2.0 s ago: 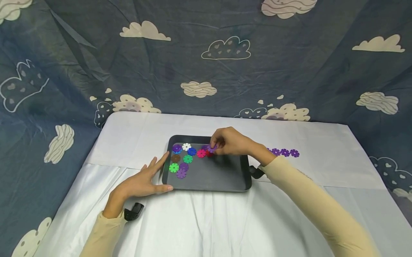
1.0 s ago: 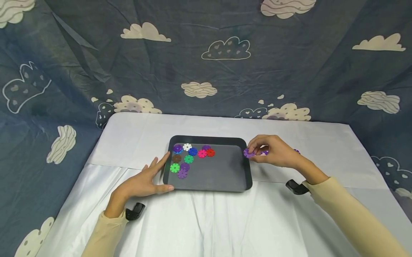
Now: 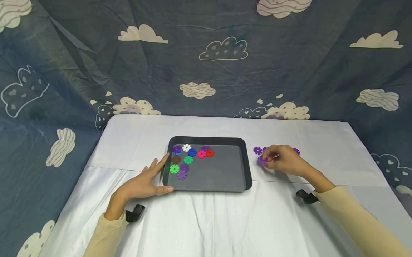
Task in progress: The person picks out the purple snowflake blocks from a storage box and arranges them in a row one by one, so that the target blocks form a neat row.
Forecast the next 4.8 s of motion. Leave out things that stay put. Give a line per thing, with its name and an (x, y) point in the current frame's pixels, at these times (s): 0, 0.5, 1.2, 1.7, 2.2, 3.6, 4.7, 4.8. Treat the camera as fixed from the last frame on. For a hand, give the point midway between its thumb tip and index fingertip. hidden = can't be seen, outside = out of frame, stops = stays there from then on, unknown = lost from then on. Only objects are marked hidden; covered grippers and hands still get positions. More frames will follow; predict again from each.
right hand: (269, 162) (268, 164) (268, 163) (268, 162) (267, 162) (255, 146) (213, 147) (212, 148)

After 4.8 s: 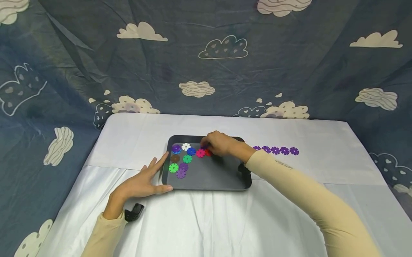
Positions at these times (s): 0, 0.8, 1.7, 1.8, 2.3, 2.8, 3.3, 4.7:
purple snowflake block: (204, 147) (205, 149) (207, 154) (208, 155) (209, 156) (212, 151) (222, 145) (253, 146)
red snowflake block: (208, 153) (208, 156) (208, 163) stops
right hand: (211, 147) (212, 148) (212, 155) (213, 156) (215, 157) (217, 153) (226, 145) (260, 146)

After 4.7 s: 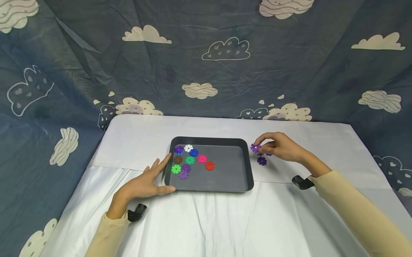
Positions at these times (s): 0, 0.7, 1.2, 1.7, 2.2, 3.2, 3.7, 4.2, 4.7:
purple snowflake block: (256, 148) (268, 153) (273, 161) stops
right hand: (263, 148) (274, 155) (280, 159) (280, 161) (280, 160) (279, 163) (278, 162) (278, 161) (274, 158)

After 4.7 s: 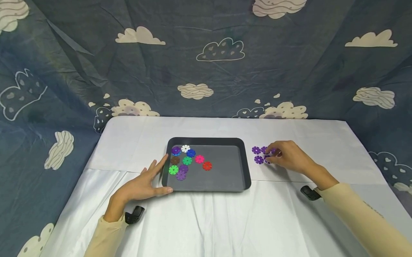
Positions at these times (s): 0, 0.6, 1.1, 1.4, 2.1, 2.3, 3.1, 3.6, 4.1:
right hand: (271, 157) (256, 156) (237, 157) (224, 159) (198, 166) (192, 169) (187, 175) stops

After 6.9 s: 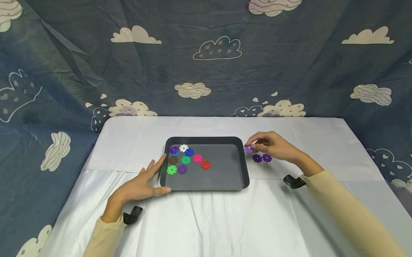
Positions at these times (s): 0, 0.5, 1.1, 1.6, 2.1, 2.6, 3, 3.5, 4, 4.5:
purple snowflake block: (248, 148) (267, 151) (277, 159) stops
right hand: (254, 146) (272, 151) (282, 157) (283, 158) (284, 158) (284, 158) (283, 159) (283, 159) (279, 154) (266, 153)

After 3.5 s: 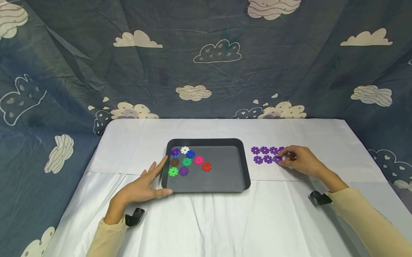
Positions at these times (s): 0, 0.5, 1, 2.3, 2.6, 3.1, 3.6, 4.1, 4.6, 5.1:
right hand: (284, 160) (279, 155) (267, 155) (220, 155) (208, 157) (194, 165) (190, 169) (190, 172) stops

